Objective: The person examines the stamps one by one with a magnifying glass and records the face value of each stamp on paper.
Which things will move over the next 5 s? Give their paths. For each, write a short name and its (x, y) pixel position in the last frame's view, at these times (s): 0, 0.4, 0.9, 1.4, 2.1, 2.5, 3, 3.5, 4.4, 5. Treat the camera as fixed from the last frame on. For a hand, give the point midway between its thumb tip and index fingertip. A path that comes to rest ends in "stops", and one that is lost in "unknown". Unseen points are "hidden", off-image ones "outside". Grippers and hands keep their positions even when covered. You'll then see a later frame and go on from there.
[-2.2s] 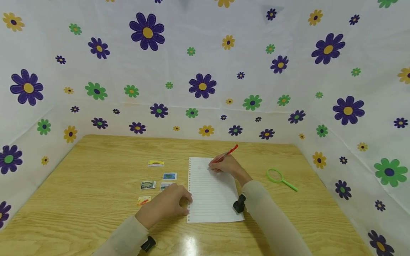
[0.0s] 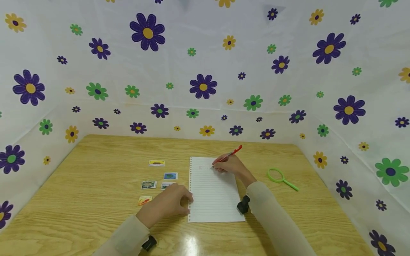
red pen: (227, 156) (228, 156) (228, 156) (233, 154) (245, 163) (246, 170) (249, 175) (253, 183) (258, 185) (259, 188)
right hand: (215, 163) (215, 163) (215, 162) (218, 160) (233, 163) (236, 163) (243, 166) (248, 169) (254, 170) (254, 172)

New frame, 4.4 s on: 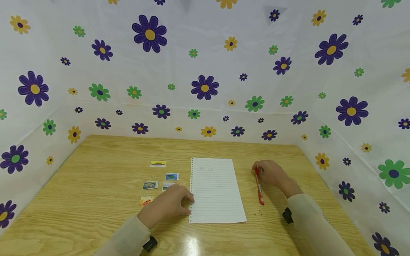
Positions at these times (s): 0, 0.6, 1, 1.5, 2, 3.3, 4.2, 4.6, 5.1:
left hand: (194, 207) (194, 207) (194, 207) (194, 207) (194, 207) (184, 189) (171, 184) stops
right hand: (255, 171) (255, 173) (255, 174) (255, 176) (257, 167) (265, 170) (270, 173) (272, 174) (276, 176)

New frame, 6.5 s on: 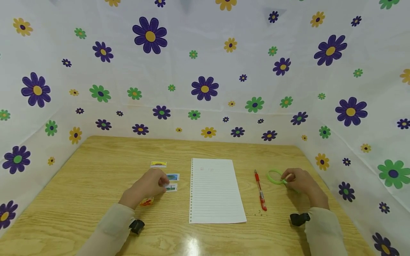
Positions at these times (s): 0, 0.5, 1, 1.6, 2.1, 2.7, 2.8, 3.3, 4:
green magnifying glass: (282, 181) (274, 175) (256, 172) (240, 171) (228, 175) (221, 174) (220, 174) (213, 175) (200, 180)
right hand: (283, 180) (275, 175) (259, 172) (244, 171) (234, 173) (227, 172) (226, 172) (219, 174) (206, 178)

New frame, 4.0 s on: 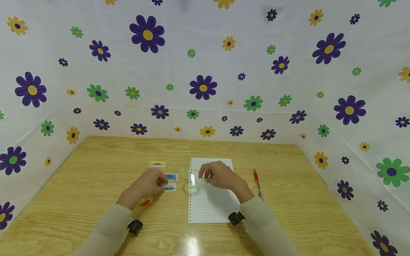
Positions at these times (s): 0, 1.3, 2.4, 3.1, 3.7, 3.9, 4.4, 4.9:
green magnifying glass: (199, 180) (184, 186) (180, 187) (180, 188) (181, 188) (184, 185) (220, 171) (252, 169)
right hand: (205, 178) (191, 185) (188, 186) (188, 186) (188, 186) (192, 184) (225, 172) (256, 169)

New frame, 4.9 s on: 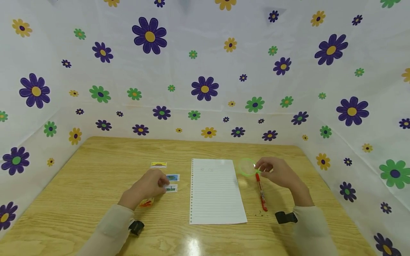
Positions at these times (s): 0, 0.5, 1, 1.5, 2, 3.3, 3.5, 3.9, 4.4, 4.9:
green magnifying glass: (254, 170) (266, 171) (274, 174) (279, 177) (280, 180) stops
left hand: (170, 186) (171, 187) (171, 186) (171, 186) (171, 186) (171, 187) (171, 187) (181, 182) (198, 194) (198, 198)
right hand: (258, 170) (269, 173) (276, 174) (280, 177) (281, 180) (274, 174) (268, 175) (261, 177) (258, 178) (257, 179)

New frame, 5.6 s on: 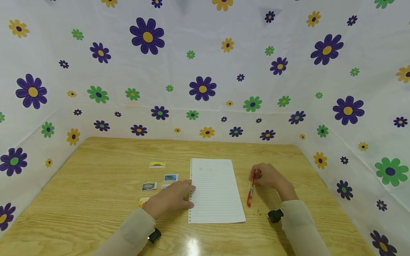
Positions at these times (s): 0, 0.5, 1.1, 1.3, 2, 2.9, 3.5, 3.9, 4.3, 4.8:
red pen: (252, 188) (249, 170) (247, 157) (246, 156) (240, 157) (237, 159) stops
right hand: (253, 179) (247, 171) (240, 164) (238, 163) (229, 161) (222, 164) stops

